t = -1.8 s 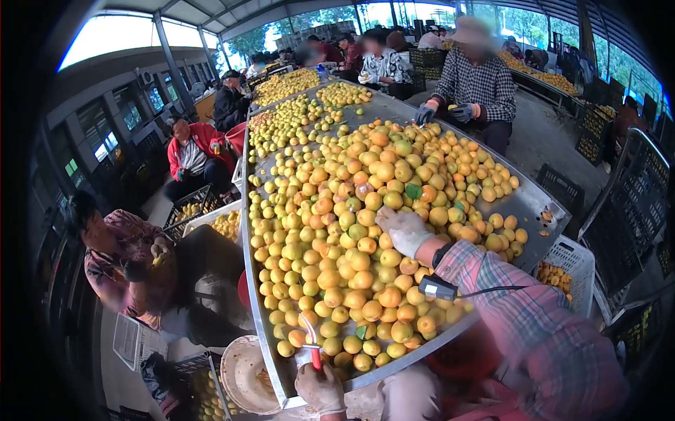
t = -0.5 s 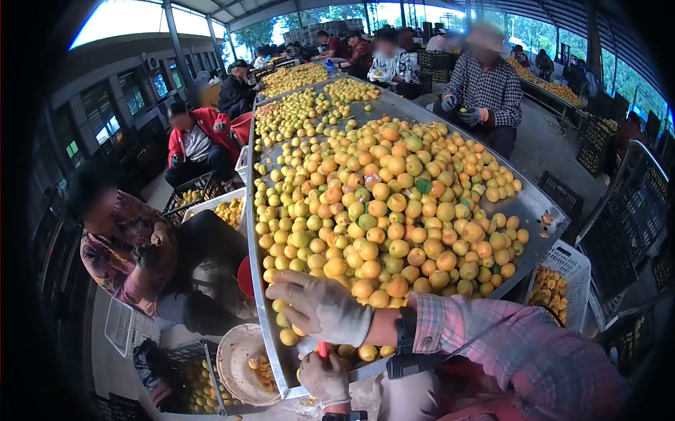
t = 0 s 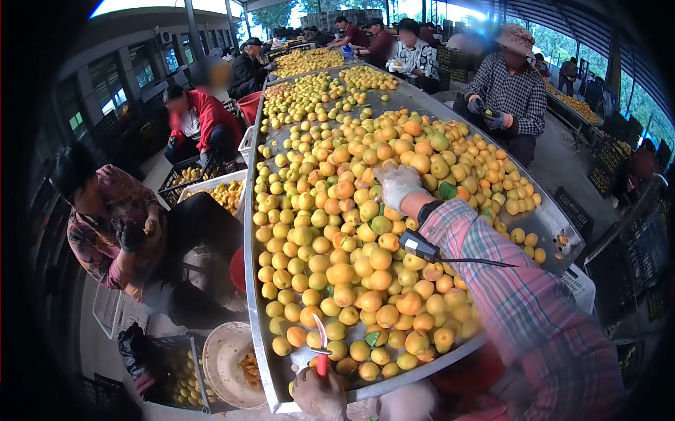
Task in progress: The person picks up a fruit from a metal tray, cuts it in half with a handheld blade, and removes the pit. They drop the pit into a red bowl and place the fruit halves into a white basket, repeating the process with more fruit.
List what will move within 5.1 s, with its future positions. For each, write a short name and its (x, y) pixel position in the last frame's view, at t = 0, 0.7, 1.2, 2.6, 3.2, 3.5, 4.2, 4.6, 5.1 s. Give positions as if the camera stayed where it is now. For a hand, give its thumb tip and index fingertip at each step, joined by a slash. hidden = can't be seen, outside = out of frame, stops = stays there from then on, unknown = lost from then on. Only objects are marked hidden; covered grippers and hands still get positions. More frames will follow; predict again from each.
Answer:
red-handled curved pitting knife: (322, 356) (323, 354) (322, 358) (315, 356) (441, 391) (450, 394) (472, 402) outside outside
orange-yellow apricot: hidden (346, 210) (259, 293) (466, 257) (474, 416) outside outside outside outside
left hand: (327, 373)/(319, 377) (328, 372)/(319, 376) (328, 372)/(319, 377) (325, 373)/(317, 376) (453, 412)/(449, 402) outside/(487, 414) outside/(447, 420) outside outside
right hand: (379, 197)/(380, 173) (346, 223)/(348, 199) (259, 319)/(267, 271) (471, 272)/(458, 256) outside/(461, 401) outside/(475, 416) outside/(453, 412) outside outside

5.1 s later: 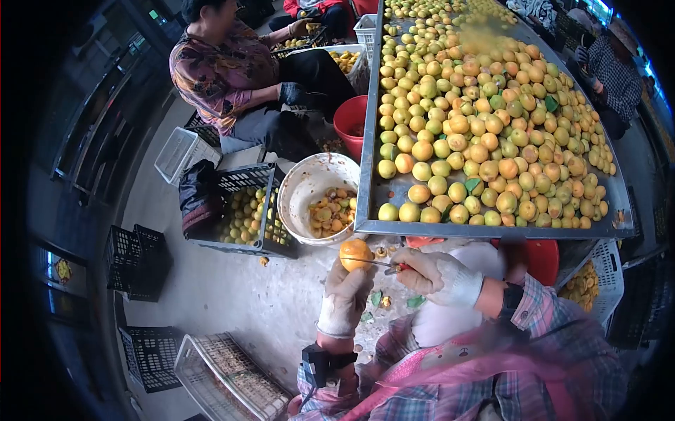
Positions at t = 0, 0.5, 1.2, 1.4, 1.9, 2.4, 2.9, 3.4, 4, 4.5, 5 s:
red-handled curved pitting knife: (394, 266) (351, 192) (351, 217) (330, 199) (353, 230) (360, 263) (441, 251) (543, 298) (571, 308) (565, 306) (560, 303)
orange-yellow apricot: (354, 255) (307, 240) (310, 247) (307, 248) (315, 255) (319, 260) (351, 267) (530, 273) (555, 301) (562, 301) (557, 289)
left hand: (360, 270)/(361, 247) (308, 249)/(312, 234) (318, 254)/(310, 238) (315, 256)/(309, 241) (322, 261)/(315, 246) (310, 273)/(322, 247) (340, 279)/(353, 254) (520, 262)/(539, 259) (554, 299)/(559, 296) (564, 307)/(564, 298) (560, 297)/(557, 279)
right hand: (398, 278)/(396, 262) (351, 201)/(360, 195) (346, 226)/(351, 221) (327, 206)/(332, 200) (352, 235)/(360, 234) (361, 273)/(361, 265) (439, 264)/(438, 254) (534, 313)/(540, 285) (566, 316)/(576, 294) (557, 312)/(578, 290) (566, 299)/(555, 290)

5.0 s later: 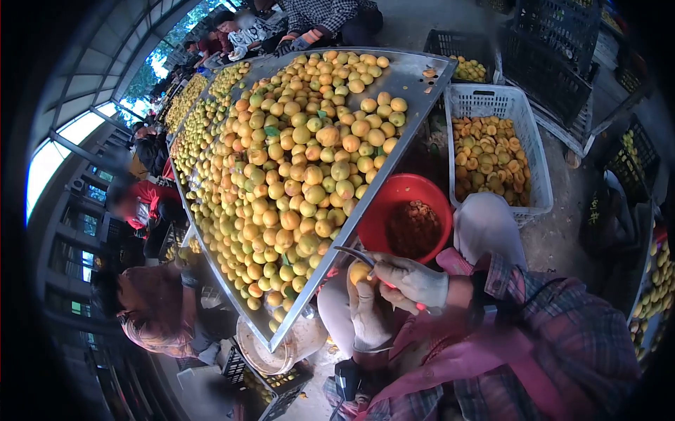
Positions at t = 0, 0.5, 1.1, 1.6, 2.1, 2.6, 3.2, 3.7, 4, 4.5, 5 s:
red-handled curved pitting knife: (382, 274) (398, 272) (401, 270) (402, 270) (393, 266) (389, 268) (394, 267) (392, 267) (388, 266) (401, 272) (414, 286)
orange-yellow apricot: (361, 274) (368, 275) (383, 269) (381, 266) (370, 264) (371, 264) (370, 264) (366, 266) (364, 266) (381, 272) (393, 287)
left hand: (358, 284)/(363, 260) (357, 282)/(373, 262) (384, 276)/(394, 261) (368, 272)/(392, 256) (366, 271)/(382, 255) (356, 271)/(375, 255) (368, 275)/(377, 254) (372, 269)/(370, 256) (380, 270)/(370, 255) (392, 270)/(383, 260) (401, 286)/(395, 275)
right hand: (379, 267)/(364, 273) (394, 282)/(385, 249) (400, 282)/(395, 247) (398, 282)/(393, 244) (392, 278)/(382, 241) (389, 279)/(378, 241) (392, 278)/(380, 241) (393, 278)/(378, 244) (388, 281)/(377, 247) (393, 287)/(371, 251) (407, 306)/(377, 277)

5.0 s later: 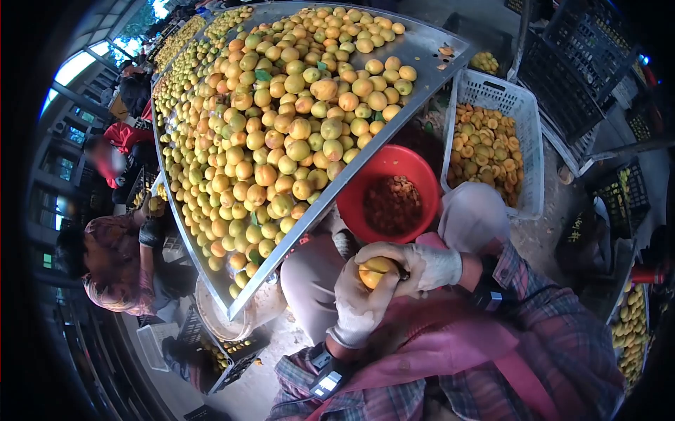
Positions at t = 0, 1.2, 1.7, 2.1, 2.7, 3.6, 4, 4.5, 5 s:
red-handled curved pitting knife: (401, 275) (417, 268) (523, 175) (470, 193) (430, 225) (392, 238) (409, 204) (411, 206) (369, 308)
orange-yellow apricot: (378, 273) (397, 267) (378, 253) (385, 255) (394, 264) (397, 268) (399, 270) (401, 274) (385, 262)
left hand: (388, 273)/(382, 259) (395, 283)/(386, 258) (381, 265)/(373, 232) (386, 264)/(381, 236) (407, 273)/(397, 253) (404, 276)/(395, 255) (411, 279)/(400, 259) (376, 265)/(401, 263) (379, 268)/(394, 263)
right hand: (391, 295)/(360, 258) (408, 277)/(384, 248) (514, 143)/(530, 122) (461, 167)/(463, 132) (395, 228)/(388, 201) (358, 249)/(350, 237) (395, 188)/(377, 193) (393, 197)/(379, 196) (352, 321)/(340, 314)

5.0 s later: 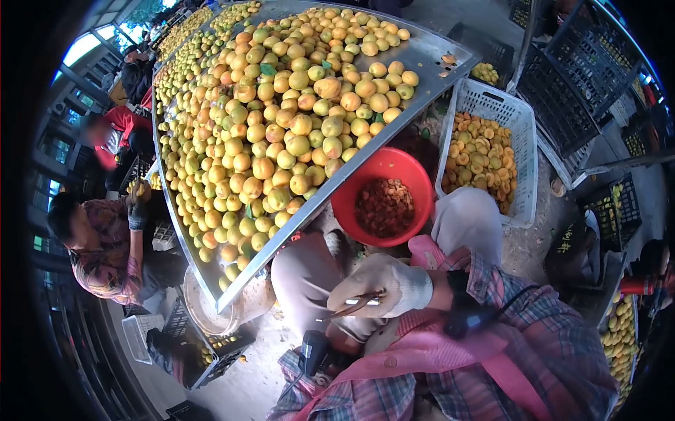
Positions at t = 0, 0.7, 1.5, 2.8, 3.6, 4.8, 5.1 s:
red-handled curved pitting knife: (364, 301) (386, 250) (384, 234) (393, 239) (478, 188) (270, 195) (328, 241)
orange-yellow apricot: (379, 261) (356, 240) (352, 226) (234, 305) (497, 138) hidden hidden
yellow-green apricot with blush: hidden hidden hidden hidden hidden (259, 201) (308, 242)
left hand: (373, 265)/(388, 261) (361, 242)/(356, 223) (342, 223)/(350, 209) (232, 303)/(239, 293) (319, 238)/(333, 222) (277, 245)/(294, 218) (304, 256)/(318, 223)
right hand: (347, 314)/(335, 306) (366, 244)/(361, 230) (366, 246)/(367, 208) (382, 232)/(380, 221) (488, 159)/(470, 158) (266, 216)/(247, 168) (322, 255)/(301, 207)

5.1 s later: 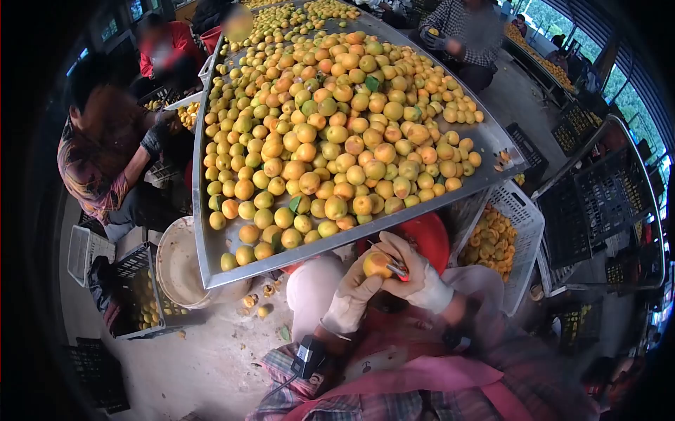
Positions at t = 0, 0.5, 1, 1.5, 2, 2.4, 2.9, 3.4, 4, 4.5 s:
red-handled curved pitting knife: (399, 272) (436, 295) (443, 304) (434, 303) (420, 298) (436, 296) (442, 304) (447, 305) (443, 311) (421, 307)
yellow-green apricot with blush: (378, 265) (394, 293) (393, 305) (393, 297) (402, 283) (413, 278) (423, 274) (425, 280) (409, 284) (383, 273)
left hand: (379, 278)/(384, 251) (399, 315)/(388, 272) (397, 325)/(385, 278) (397, 320)/(388, 277) (420, 304)/(392, 265) (411, 290)/(399, 261) (432, 290)/(411, 258) (426, 292)/(409, 260) (424, 301)/(402, 266) (393, 285)/(374, 265)
right hand: (384, 282)/(387, 232) (434, 303)/(428, 297) (437, 312)/(437, 305) (430, 311)/(425, 307) (417, 304)/(402, 311) (437, 294)/(423, 311) (444, 292)/(428, 313) (448, 293)/(434, 318) (442, 298)/(429, 323) (422, 290)/(408, 318)

